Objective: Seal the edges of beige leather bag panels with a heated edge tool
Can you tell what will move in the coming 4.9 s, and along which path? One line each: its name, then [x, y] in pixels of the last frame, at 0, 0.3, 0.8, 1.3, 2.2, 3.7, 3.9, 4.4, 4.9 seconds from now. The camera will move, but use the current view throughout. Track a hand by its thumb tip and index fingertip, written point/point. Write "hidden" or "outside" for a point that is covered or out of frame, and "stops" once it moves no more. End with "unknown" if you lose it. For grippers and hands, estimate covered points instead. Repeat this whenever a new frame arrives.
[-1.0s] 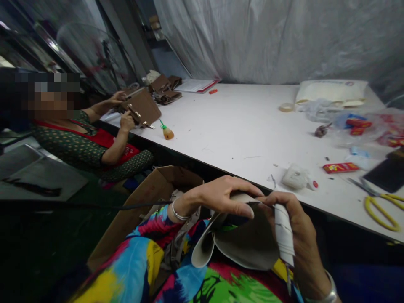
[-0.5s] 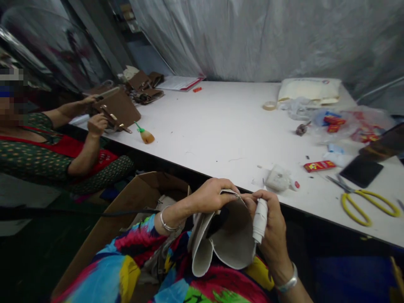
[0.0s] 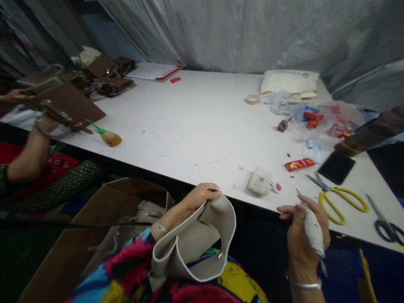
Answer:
beige leather bag: [197, 240] [209, 241] [213, 227] [214, 223] [213, 224] [213, 223] [213, 223] [213, 223] [212, 227]
white wrapped edge tool: [313, 231] [287, 198] [284, 196] [308, 209] [284, 210] [284, 211] [285, 210] [297, 206] [285, 203]
small white glue tube: [274, 186] [274, 186] [277, 184] [294, 193] [279, 193] [278, 193] [278, 193] [287, 190] [282, 191]
left hand: [223, 195]/[220, 196] [231, 199]/[225, 201] [228, 191]/[222, 195] stops
right hand: [296, 204]/[296, 197] [279, 188]/[282, 181] [275, 185]/[279, 182] [289, 191]/[300, 191] [276, 195]/[283, 190] [280, 197]/[281, 192] [279, 197]/[282, 192] [282, 188]/[296, 189] [279, 192]/[284, 187]

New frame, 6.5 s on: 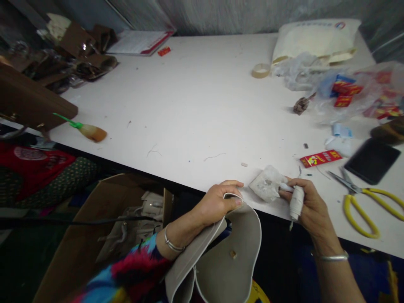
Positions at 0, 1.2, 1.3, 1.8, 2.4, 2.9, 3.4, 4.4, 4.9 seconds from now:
beige leather bag: [218, 252] [197, 268] [195, 267] [188, 276] outside outside [186, 276] [200, 265] [200, 269]
white wrapped edge tool: [296, 203] [287, 207] [289, 208] [286, 214] [220, 259] [227, 277] [292, 267] [288, 238] [283, 245]
small white glue tube: [287, 187] [278, 194] [280, 196] [277, 202] [273, 204] stops
left hand: [242, 205]/[242, 205] [219, 213]/[220, 216] [217, 213]/[217, 216] [211, 222]/[211, 225] [206, 236]/[203, 236] [200, 263]/[206, 236] [209, 223]/[209, 222] [224, 221]/[225, 219] [227, 230]/[228, 226]
right hand: [280, 192]/[286, 186] [271, 198]/[286, 187] [273, 199]/[289, 188] [270, 207]/[285, 194] [197, 250]/[214, 232] [201, 253]/[215, 244] [264, 236]/[263, 217] [262, 215]/[265, 209] [255, 229]/[251, 224]

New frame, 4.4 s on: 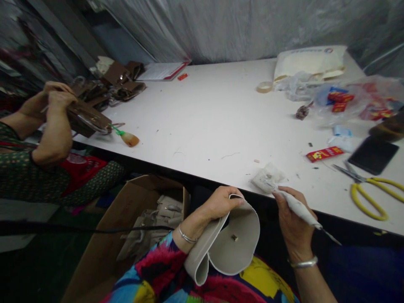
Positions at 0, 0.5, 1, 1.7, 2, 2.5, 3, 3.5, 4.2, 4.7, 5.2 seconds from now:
beige leather bag: [226, 238] [226, 242] [226, 244] [226, 244] [215, 223] [222, 232] [224, 239] [225, 239] [224, 243] [218, 254] [219, 252]
white wrapped edge tool: [300, 210] [296, 213] [292, 212] [319, 216] [307, 213] [299, 207] [292, 206] [286, 203] [274, 227] [263, 232] [262, 240]
left hand: [244, 203]/[244, 203] [247, 210]/[247, 209] [247, 213]/[247, 212] [248, 213]/[247, 212] [232, 184]/[228, 183] [239, 193]/[235, 191] [243, 201]/[240, 199] [246, 203]/[242, 201] [240, 202]/[238, 201] [238, 209]/[236, 207] [226, 208]/[228, 198]
right hand: [277, 193]/[279, 190] [272, 202]/[268, 203] [265, 204]/[262, 208] [290, 199]/[284, 202] [284, 195]/[282, 192] [278, 193]/[278, 190] [264, 197]/[263, 199] [259, 196]/[259, 197] [254, 210]/[251, 204] [237, 213]/[245, 209] [238, 217]/[245, 215]

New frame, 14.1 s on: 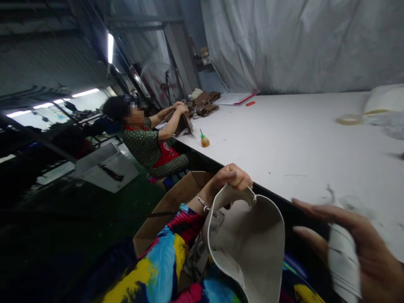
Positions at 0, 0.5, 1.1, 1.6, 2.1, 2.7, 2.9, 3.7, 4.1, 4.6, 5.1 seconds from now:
beige leather bag: [246, 244] [256, 251] [260, 252] [256, 252] [269, 255] [282, 259] [283, 257] [287, 267] [289, 268] [286, 262] [279, 255]
white wrapped edge tool: [343, 261] [296, 240] [315, 241] [311, 239] [399, 277] outside outside outside [397, 267] [395, 273] outside
left hand: [240, 171]/[227, 184] [262, 185]/[244, 195] [274, 205]/[290, 200] [293, 226]/[292, 215] unknown
right hand: [296, 230]/[305, 206] [276, 219]/[279, 211] [286, 216]/[294, 215] [291, 215]/[301, 215] [359, 237]/[348, 226] [373, 222]/[371, 225] [366, 221]/[367, 223] [353, 234]/[344, 243] [346, 238]/[340, 249] [352, 240]/[338, 246] [374, 223]/[370, 224]

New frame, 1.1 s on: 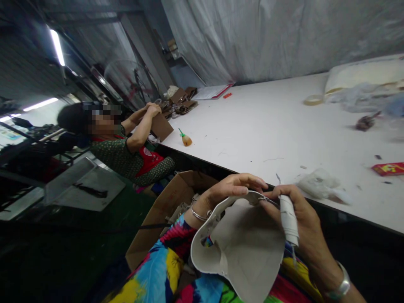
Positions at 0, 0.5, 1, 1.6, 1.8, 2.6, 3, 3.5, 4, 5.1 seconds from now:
beige leather bag: [241, 244] [240, 243] [253, 242] [267, 241] [267, 240] [272, 248] [273, 248] [270, 244] [264, 239] [267, 239]
white wrapped edge tool: [288, 221] [285, 219] [356, 235] [368, 213] [362, 212] [360, 218] [356, 225] [354, 230] [369, 213] [338, 203]
left hand: [248, 195]/[264, 186] [270, 210]/[270, 199] unknown
right hand: [263, 202]/[270, 199] [267, 201]/[276, 199] [324, 207]/[316, 199] [335, 190]/[335, 193] [330, 191]/[331, 192] [322, 204]/[316, 214] [316, 209]/[314, 219] [321, 209]/[312, 217] [335, 191]/[333, 192] [304, 196]/[302, 205]

